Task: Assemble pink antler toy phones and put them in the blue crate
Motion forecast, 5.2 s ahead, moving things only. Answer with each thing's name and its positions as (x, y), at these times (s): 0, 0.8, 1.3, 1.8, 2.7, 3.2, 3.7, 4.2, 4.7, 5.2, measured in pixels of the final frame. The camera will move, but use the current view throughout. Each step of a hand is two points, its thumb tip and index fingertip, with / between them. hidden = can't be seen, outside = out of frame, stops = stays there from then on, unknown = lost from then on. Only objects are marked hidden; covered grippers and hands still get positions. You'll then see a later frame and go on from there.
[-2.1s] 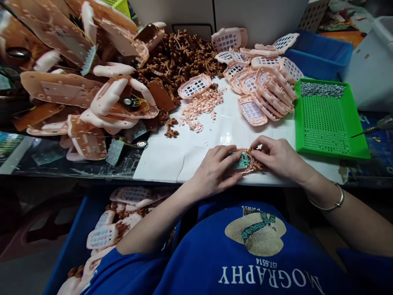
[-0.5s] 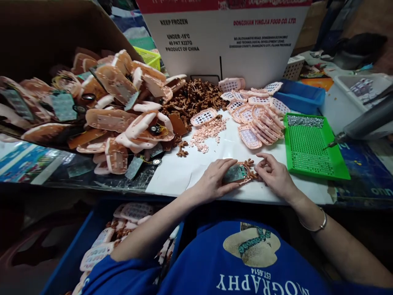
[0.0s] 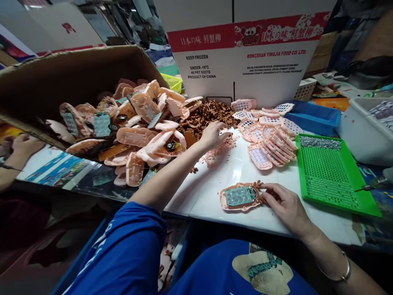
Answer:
pink phone back shell with brown antlers: (241, 197) (240, 197) (240, 197) (240, 197) (241, 198) (251, 197) (273, 197) (253, 199) (259, 189) (244, 206)
pink keypad front shell: hidden hidden hidden (278, 143) (201, 178) (221, 184) (215, 182) (200, 192) (224, 205) (234, 215)
left hand: (230, 135)/(229, 132) (254, 145)/(252, 142) (251, 150)/(249, 150) (242, 160)/(243, 158) (206, 185)/(200, 160) (225, 195)/(227, 171) (216, 189)/(221, 169) (200, 203)/(201, 172) (225, 223)/(227, 183) (252, 243)/(252, 200)
right hand: (265, 193)/(260, 188) (281, 163)/(275, 160) (279, 131)/(283, 133) (274, 141)/(278, 145) (253, 212)/(242, 180) (263, 205)/(251, 169) (269, 197)/(244, 162) (242, 186)/(234, 169) (251, 202)/(253, 174) (245, 228)/(241, 192)

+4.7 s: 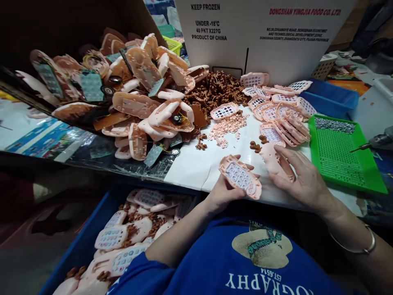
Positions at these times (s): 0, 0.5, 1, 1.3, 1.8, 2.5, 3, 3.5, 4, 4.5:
pink phone back shell with brown antlers: (276, 164) (263, 179) (262, 179) (261, 182) (265, 181) (273, 191) (271, 185) (270, 176) (268, 176) (278, 173)
pink keypad front shell: (240, 178) (253, 186) (253, 188) (254, 191) hidden hidden hidden hidden hidden hidden
left hand: (245, 193)/(241, 159) (274, 210)/(270, 174) (275, 215)/(272, 178) (277, 220)/(275, 189) (268, 212)/(279, 183) (266, 194)/(270, 182) (266, 187)/(266, 174) (264, 175)/(262, 167) (268, 181)/(266, 170) (280, 182)/(275, 166)
right hand: (267, 176)/(270, 149) (264, 198)/(262, 164) (265, 202)/(262, 166) (264, 201)/(260, 171) (266, 197)/(270, 180) (274, 181)/(270, 177) (276, 179)/(271, 172) (276, 177)/(274, 163) (277, 181)/(276, 166) (290, 171)/(286, 165)

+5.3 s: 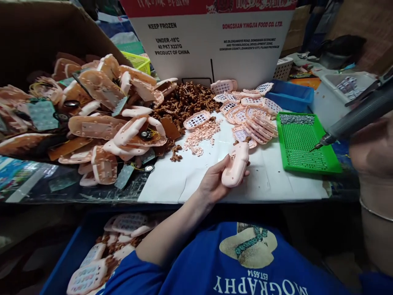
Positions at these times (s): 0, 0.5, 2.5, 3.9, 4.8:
pink phone back shell with brown antlers: (236, 165) (246, 165) (259, 215) (272, 185) (273, 188)
gray electric screwdriver: (362, 115) (362, 115) (362, 115) outside (375, 121)
left hand: (231, 158)/(241, 154) (253, 168)/(250, 160) (259, 205)/(269, 197) (280, 171)/(272, 165) (282, 173)/(274, 166)

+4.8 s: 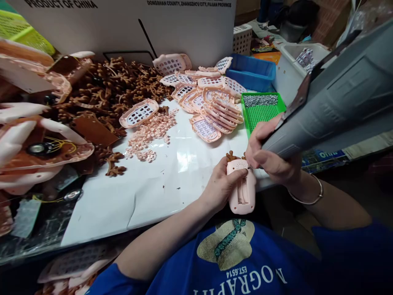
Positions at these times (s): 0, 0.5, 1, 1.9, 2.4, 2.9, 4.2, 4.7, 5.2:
pink phone back shell with brown antlers: (241, 186) (240, 189) (241, 202) (236, 185) (235, 187) (237, 189) (218, 166) stops
gray electric screwdriver: (341, 102) outside (358, 67) (334, 106) (346, 85) (359, 64) (382, 59) (309, 124) (323, 120)
left hand: (248, 168)/(241, 160) (249, 174)/(242, 165) (249, 184)/(245, 177) (242, 176)/(235, 163) (242, 176)/(237, 159) (243, 177)/(237, 165) (225, 168)/(226, 155) (223, 166)/(225, 156) (226, 166)/(224, 153)
right hand: (255, 156)/(261, 142) (308, 95)/(325, 73) (307, 89)/(315, 83) (294, 109)/(305, 84) unknown

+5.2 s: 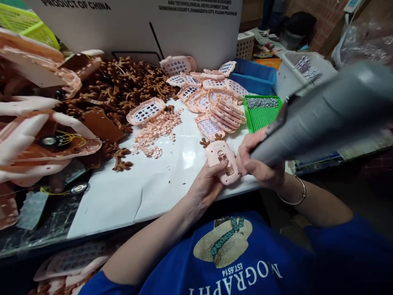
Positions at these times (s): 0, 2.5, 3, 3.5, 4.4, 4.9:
pink phone back shell with brown antlers: (223, 162) (228, 159) (222, 155) (191, 165) (204, 166) (62, 288)
gray electric screwdriver: (322, 116) (283, 149) (294, 125) (274, 140) (274, 140) hidden
left hand: (231, 162)/(228, 150) (229, 159)/(226, 147) (217, 172)/(214, 160) (168, 162)/(185, 162) (187, 164)/(190, 167) outside/(53, 263)
right hand: (246, 159)/(249, 140) (225, 175)/(229, 161) (289, 112)/(298, 88) (222, 187)/(219, 182) (178, 206)/(169, 201) unknown

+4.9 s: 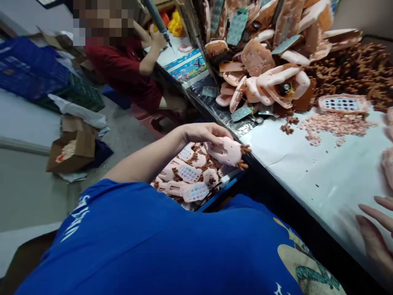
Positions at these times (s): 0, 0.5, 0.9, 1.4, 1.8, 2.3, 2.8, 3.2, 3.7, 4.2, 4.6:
pink phone back shell with brown antlers: (225, 151) (189, 139) (215, 157) (215, 157) (215, 157) (215, 157) (215, 157) (215, 157) (215, 157) hidden hidden
pink phone back shell with dangling circuit board: hidden hidden hidden hidden hidden (295, 20) (291, 51) (302, 18) outside outside (380, 180)
left hand: (223, 143)/(231, 138) (194, 138)/(193, 137) (246, 91)/(248, 82) (299, 70)/(305, 65) (294, 58)/(299, 55) (293, 34)/(300, 26) (294, 59)/(298, 51) (298, 6)/(308, 2) outside outside outside/(382, 162)

